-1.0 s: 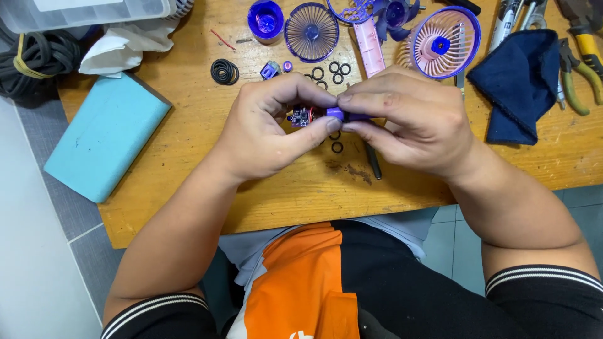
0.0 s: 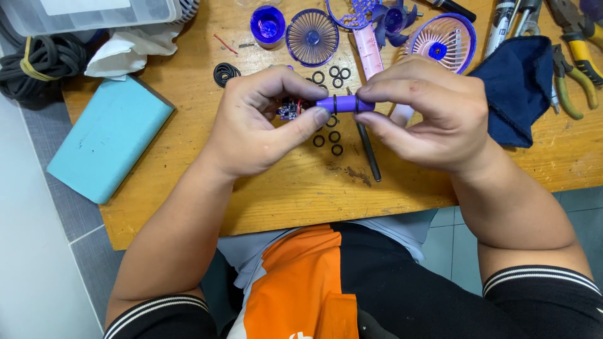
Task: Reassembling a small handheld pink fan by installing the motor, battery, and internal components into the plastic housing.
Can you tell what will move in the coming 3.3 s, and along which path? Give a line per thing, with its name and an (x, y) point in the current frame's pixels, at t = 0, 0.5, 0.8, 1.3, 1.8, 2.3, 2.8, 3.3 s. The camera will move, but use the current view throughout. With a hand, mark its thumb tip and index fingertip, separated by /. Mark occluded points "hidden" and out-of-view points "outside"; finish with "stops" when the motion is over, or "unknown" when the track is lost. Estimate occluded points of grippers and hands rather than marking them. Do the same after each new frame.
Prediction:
purple cylindrical battery with wired circuit board: (339, 105) (338, 101) (338, 99) (339, 96) (316, 60) (333, 80) (347, 119) (341, 110)
black rubber O-ring: (357, 104) (363, 100) (362, 103) (346, 125) (333, 142) (322, 157) stops
black rubber O-ring: (334, 105) (332, 101) (331, 99) (332, 96) (309, 62) (327, 80) hidden hidden
left hand: (325, 111)/(322, 97) (323, 107)/(320, 93) (321, 105)/(319, 92) (321, 102)/(320, 89) (300, 68)/(294, 58) (318, 84)/(317, 72) (337, 120)/(337, 108) (333, 112)/(333, 98)
right hand: (354, 114)/(362, 93) (353, 113)/(360, 85) (351, 110)/(348, 89) (360, 102)/(372, 80) (320, 166)/(313, 155) (354, 107)/(385, 73) (337, 125)/(340, 109) (336, 120)/(337, 102)

